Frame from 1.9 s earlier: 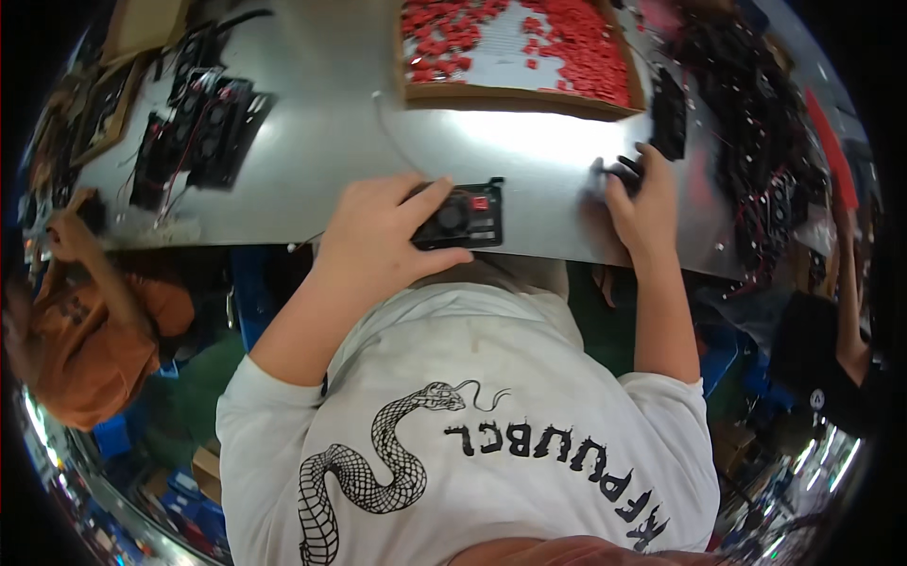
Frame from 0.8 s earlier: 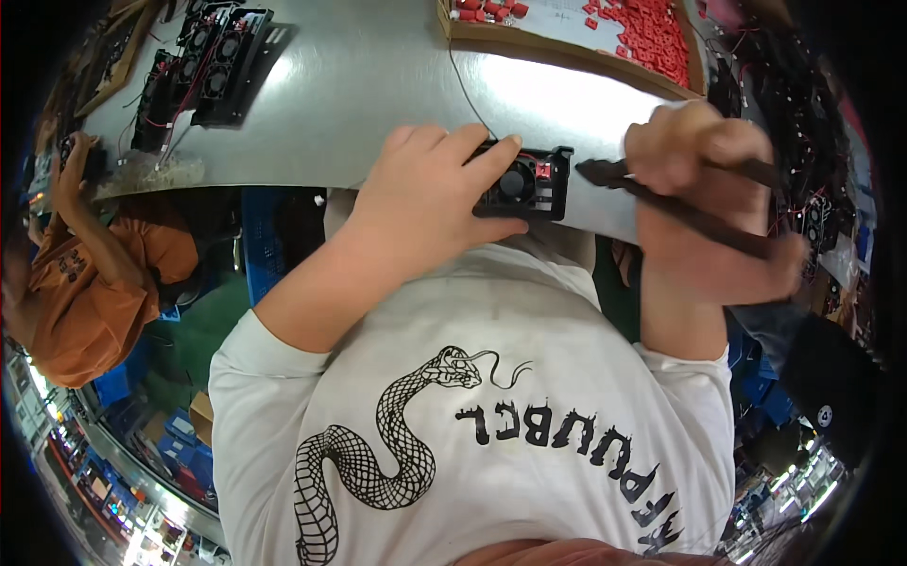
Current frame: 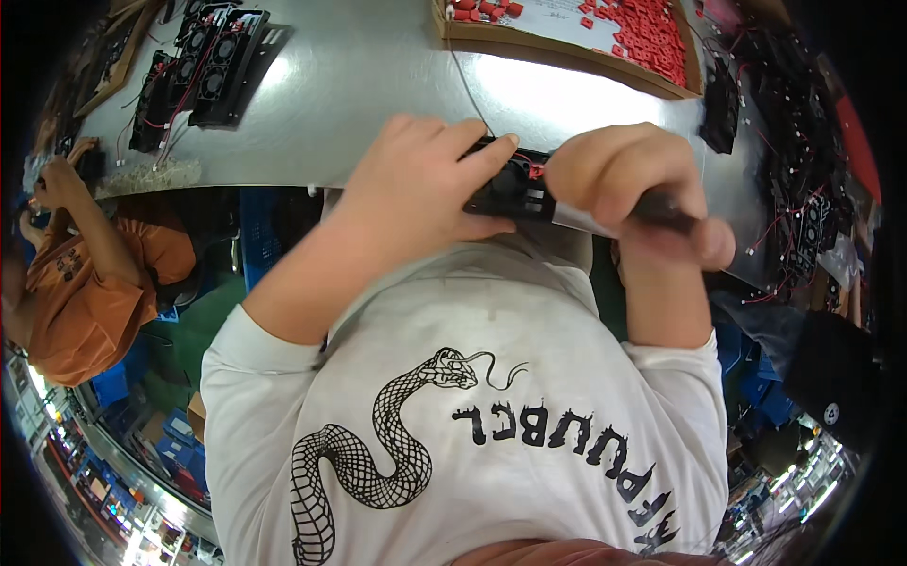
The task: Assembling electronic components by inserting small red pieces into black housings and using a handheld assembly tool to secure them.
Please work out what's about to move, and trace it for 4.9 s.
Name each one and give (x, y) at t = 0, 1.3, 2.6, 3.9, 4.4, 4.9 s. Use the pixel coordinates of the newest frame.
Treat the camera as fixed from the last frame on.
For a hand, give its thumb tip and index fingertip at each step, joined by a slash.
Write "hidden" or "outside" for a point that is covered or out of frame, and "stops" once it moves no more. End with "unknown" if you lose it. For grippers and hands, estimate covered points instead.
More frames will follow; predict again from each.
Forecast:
dark-handled pliers: (645, 207) (618, 198) (616, 213) (634, 140) stops
black fan housing with wires: (493, 178) (502, 193) (491, 184) (256, 78) stops
black fan housing with wires: (720, 106) (720, 106) (720, 106) (714, 100) (668, 131) (388, 84)
left hand: (498, 215)/(505, 138) (505, 232)/(518, 157) (497, 227)/(513, 152) (318, 125)/(286, 66) (507, 220)/(533, 161) (512, 149)/(332, 34)
right hand: (732, 257)/(604, 218) (735, 253)/(593, 129) (729, 337)/(677, 167) (684, 105)/(735, 96) (642, 155)/(713, 138) (442, 187)/(467, 61)

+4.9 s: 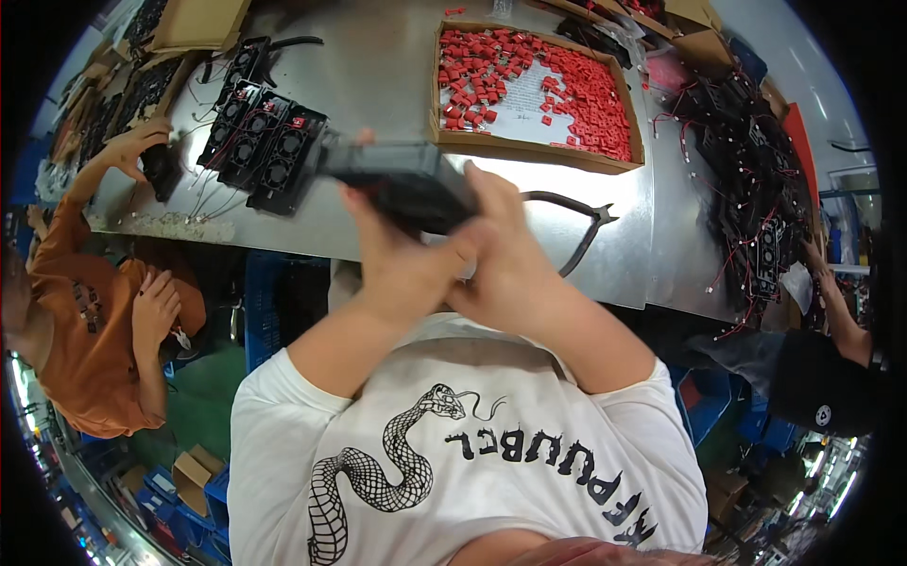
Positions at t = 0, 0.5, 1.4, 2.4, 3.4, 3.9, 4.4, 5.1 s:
dark-handled pliers: (587, 218) (587, 218) (587, 218) (587, 218) (587, 218) (587, 218) (563, 224) (585, 230)
black fan housing with wires: (400, 181) (421, 227) (455, 247) (456, 246) (464, 258) (466, 256) (455, 248) (487, 247)
small red connector: hidden (555, 84) (495, 232) (496, 231) (501, 245) (506, 245) (492, 237) (522, 235)
left hand: (488, 229)/(366, 140) (428, 257)/(418, 175) (476, 290)/(463, 208) (470, 278)/(471, 209) (481, 287)/(476, 221) (483, 288)/(481, 220) (473, 281)/(468, 211) (499, 281)/(500, 217)
right hand: (439, 261)/(459, 170) (555, 99)/(540, 85) (515, 243)/(525, 225) (508, 239)/(502, 225) (553, 145)/(548, 122) (518, 254)/(510, 232) (555, 318)/(547, 231) (679, 247)/(567, 231)

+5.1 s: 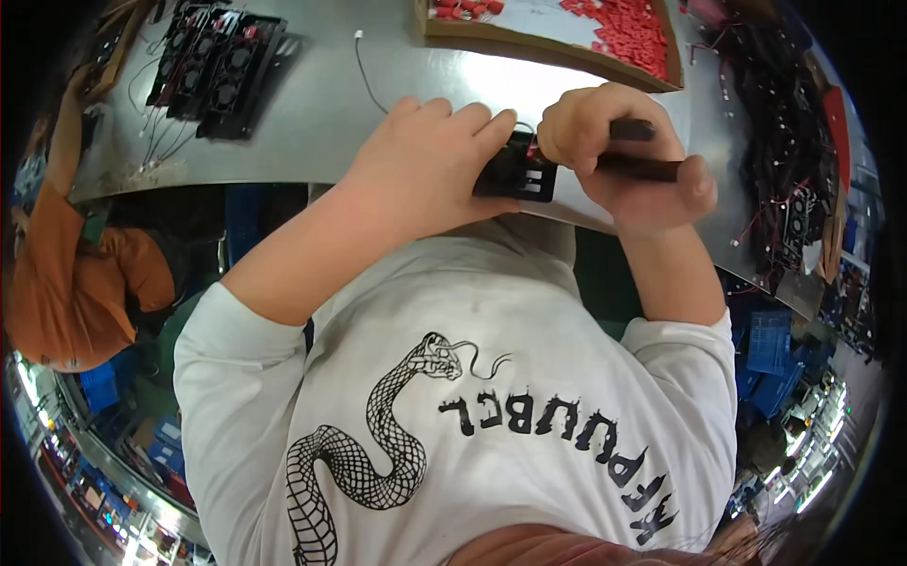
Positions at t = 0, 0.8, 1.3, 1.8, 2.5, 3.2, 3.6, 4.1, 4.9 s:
dark-handled pliers: (624, 156) (674, 170) (611, 169) (637, 177) (603, 181) (605, 183) (604, 177) (567, 235) (592, 214)
black fan housing with wires: (489, 163) (491, 167) (490, 173) (487, 172) (489, 181) (488, 188) (487, 180) (491, 185) (497, 187)
small red connector: (534, 151) (534, 157) (535, 159) (532, 161) (533, 169) (534, 171) (534, 172) (533, 174) (540, 177)
left hand: (503, 205)/(507, 128) (505, 209)/(507, 126) (506, 212)/(503, 126) (500, 206)/(507, 129) (501, 219)/(504, 134) (493, 228)/(513, 151) (500, 220)/(508, 135) (505, 225)/(507, 139) (505, 228)/(515, 145)
right hand: (755, 212)/(604, 154) (830, 291)/(749, 164) (756, 243)/(655, 108) (732, 217)/(600, 157) (731, 322)/(625, 121) (711, 227)/(544, 227) (737, 269)/(661, 115) (605, 364)/(610, 241) (690, 326)/(666, 202)

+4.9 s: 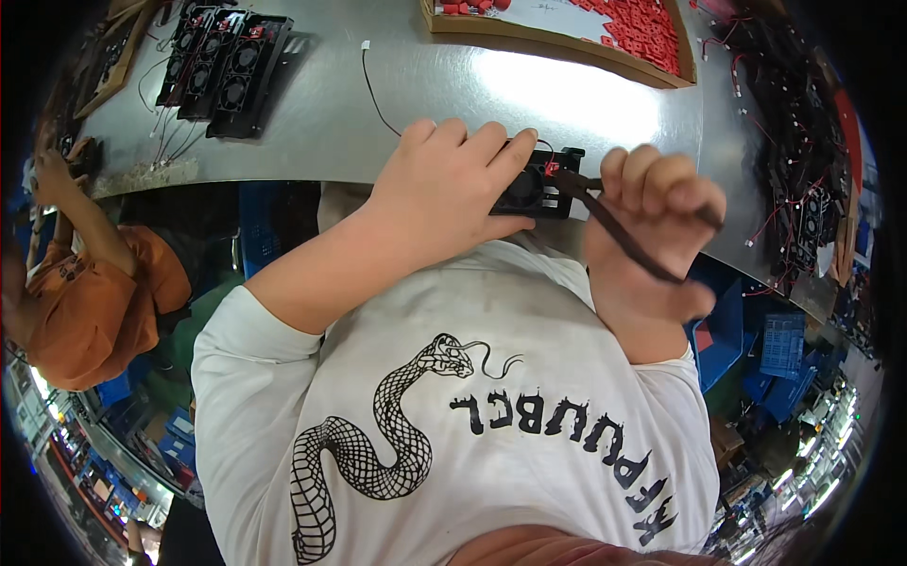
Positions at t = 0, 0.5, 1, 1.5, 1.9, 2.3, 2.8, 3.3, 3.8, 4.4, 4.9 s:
dark-handled pliers: (602, 207) (593, 172) (622, 120) stops
black fan housing with wires: (507, 181) (245, 74) stops
black fan housing with wires: hidden hidden (791, 171) (608, 112) (490, 133) (458, 195) (417, 177) (428, 203) (388, 143) (446, 154) (454, 150)
small red connector: (551, 170) (407, 82) (248, 32) stops
small red connector: hidden hidden hidden hidden hidden hidden hidden hidden (531, 4) (499, 138) (502, 137)
left hand: (516, 222)/(524, 138) (283, 32)/outside (372, 159)/(364, 100) (508, 201)/(543, 147) (521, 265)/(582, 209) (462, 229)/(534, 165) (439, 217)/(449, 138) (451, 241)/(470, 152) (416, 168)/(398, 99) (482, 203)/(460, 106) (489, 199)/(477, 107)
right hand: (704, 324)/(679, 194) (536, 218)/(574, 116) (767, 181)/(780, 176) (637, 181)/(638, 189) (559, 213)/(561, 220) (523, 217)/(522, 223) (516, 183)/(485, 176) (483, 79)/(476, 68) (539, 18)/(534, 2) (529, 152)/(524, 130) (529, 157)/(547, 153)

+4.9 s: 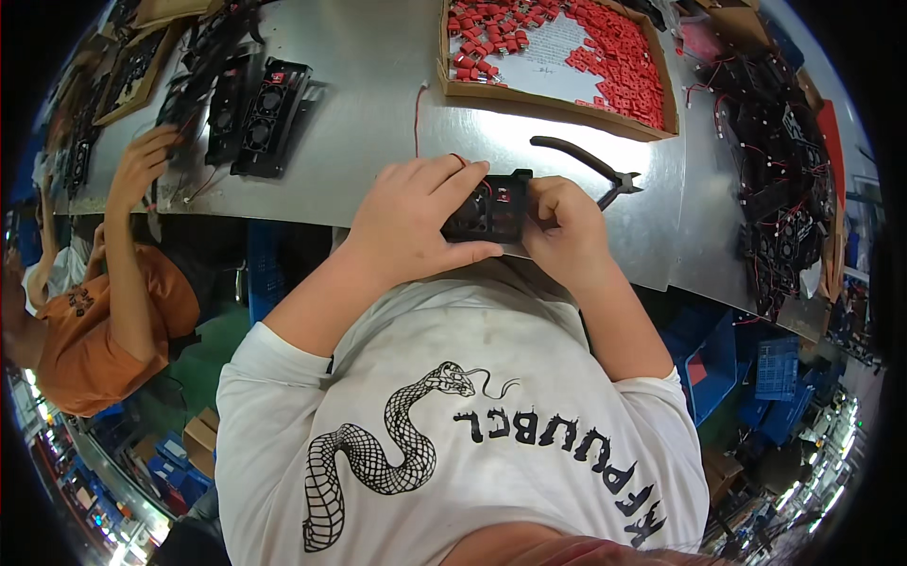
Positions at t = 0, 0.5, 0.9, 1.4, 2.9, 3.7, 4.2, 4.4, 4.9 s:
right hand: (526, 211)/(542, 209) (537, 205)/(534, 189) (527, 207)/(526, 195) (535, 189)/(531, 172) (528, 208)/(524, 198) (527, 213)/(523, 200) (530, 211)/(525, 199) (533, 212)/(524, 198) (551, 232)/(549, 156)

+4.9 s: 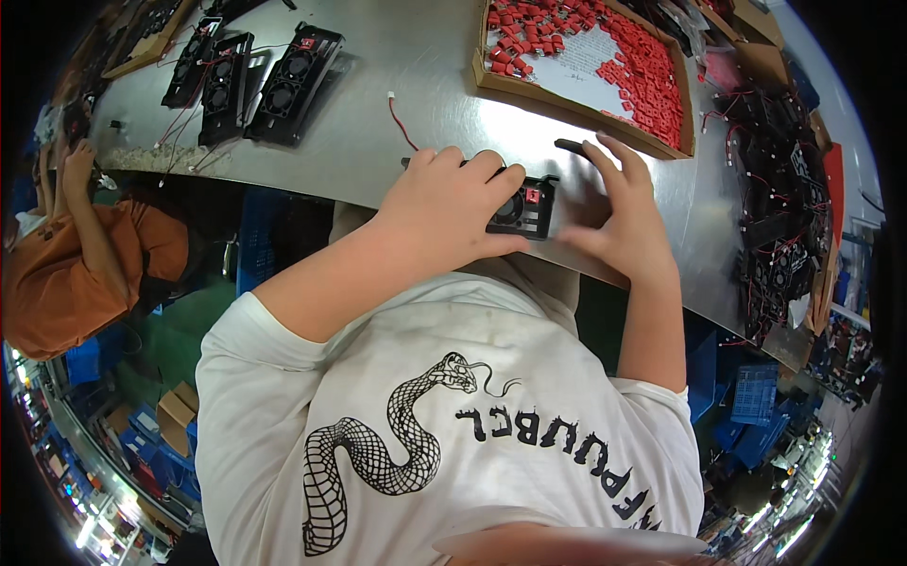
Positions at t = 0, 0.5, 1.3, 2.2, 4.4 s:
dark-handled pliers: (595, 160) (653, 249) (649, 222) (611, 223) (618, 230)
black fan housing with wires: (489, 201) (508, 206) stops
small red connector: (531, 195) (551, 203) (551, 204) (551, 205) hidden
left hand: (513, 244)/(510, 177) (525, 249)/(530, 183) (524, 253)/(532, 192) (533, 255)/(530, 187) (519, 247)/(534, 190)
right hand: (563, 235)/(572, 160) (718, 289)/(662, 244) (749, 264)/(648, 223) (712, 292)/(663, 185) (695, 273)/(585, 240)

